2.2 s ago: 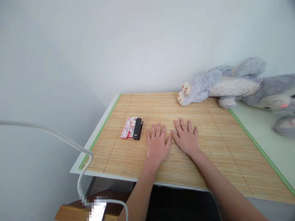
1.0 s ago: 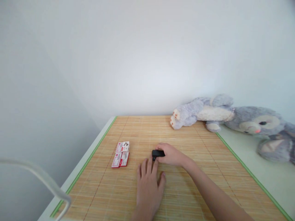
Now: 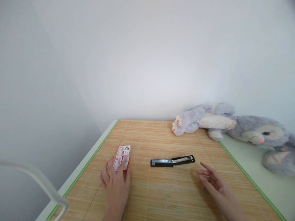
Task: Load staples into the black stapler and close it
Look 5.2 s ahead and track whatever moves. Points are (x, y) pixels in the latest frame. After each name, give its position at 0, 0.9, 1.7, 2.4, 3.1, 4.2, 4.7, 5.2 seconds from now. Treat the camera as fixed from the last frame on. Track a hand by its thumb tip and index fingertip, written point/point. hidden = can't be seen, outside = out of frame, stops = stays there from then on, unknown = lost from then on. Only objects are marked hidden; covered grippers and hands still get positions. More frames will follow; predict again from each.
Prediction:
black stapler: (171, 162) (171, 162) (171, 162) (171, 162) (171, 162) (178, 165) (178, 169) (178, 169)
red and white staple box: (125, 163) (156, 179) (173, 181) (172, 179) (175, 179) (173, 183) stops
silver strip of staples: hidden hidden hidden (168, 177) (178, 179) (170, 168) (166, 168) (165, 168)
left hand: (127, 169)/(125, 159) (153, 190)/(158, 169) (169, 190)/(176, 178) (163, 185)/(166, 170) (163, 185)/(165, 172) (164, 171)/(164, 163) (164, 175)/(164, 167) (165, 175)/(162, 165)
right hand: (203, 179)/(202, 165) (179, 181)/(175, 179) (178, 178)/(179, 184) (175, 178)/(172, 179) (184, 179)/(182, 180) (173, 170)/(169, 169) (172, 169)/(168, 168) (172, 168)/(171, 169)

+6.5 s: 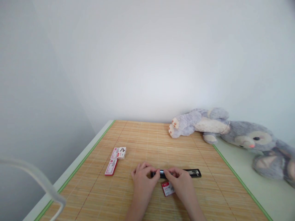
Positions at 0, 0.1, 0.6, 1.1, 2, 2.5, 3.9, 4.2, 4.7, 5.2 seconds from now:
black stapler: (175, 174) (175, 174) (175, 174) (175, 174) (173, 173) (174, 173) (175, 168) (180, 170) (170, 171) (171, 171)
red and white staple box: (168, 188) (168, 188) (168, 188) (168, 188) (168, 188) (168, 188) (168, 188) (173, 188) (163, 175) (163, 175)
left hand: (158, 171)/(158, 173) (158, 171)/(158, 174) (159, 170)/(158, 174) (160, 174)/(159, 169) (157, 179)/(159, 170) (158, 179)/(159, 170) (156, 185)/(167, 174) (169, 200)/(181, 182) (160, 185)/(163, 163) (119, 164)/(111, 158)
right hand: (166, 170)/(166, 176) (165, 170)/(165, 176) (168, 172)/(167, 175) (165, 175)/(162, 165) (166, 174)/(164, 174) (166, 178)/(165, 181) (171, 168)/(170, 163) (177, 164)/(175, 163) (171, 167)/(167, 164) (178, 167)/(172, 163)

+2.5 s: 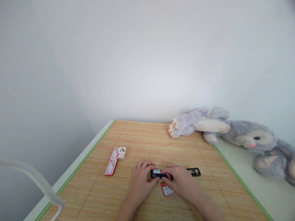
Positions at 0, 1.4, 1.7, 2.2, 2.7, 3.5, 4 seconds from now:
black stapler: (174, 173) (174, 168) (180, 171) (170, 171) stops
red and white staple box: (168, 188) (168, 188) (171, 187) (163, 175) (163, 175) hidden hidden
red-bordered white staple box: (111, 166) (111, 166) (111, 166) (111, 166) (112, 166) (164, 176) (162, 174)
left hand: (157, 179)/(159, 170) (156, 185)/(167, 174) (169, 200)/(181, 182) (160, 185)/(162, 163) (119, 164)/(110, 158) (165, 186)/(157, 164) (166, 189)/(165, 163)
right hand: (165, 178)/(164, 181) (171, 168)/(170, 163) (177, 165)/(175, 163) (171, 167)/(167, 165) (178, 167)/(172, 163) (174, 168)/(171, 164) (173, 168)/(169, 164)

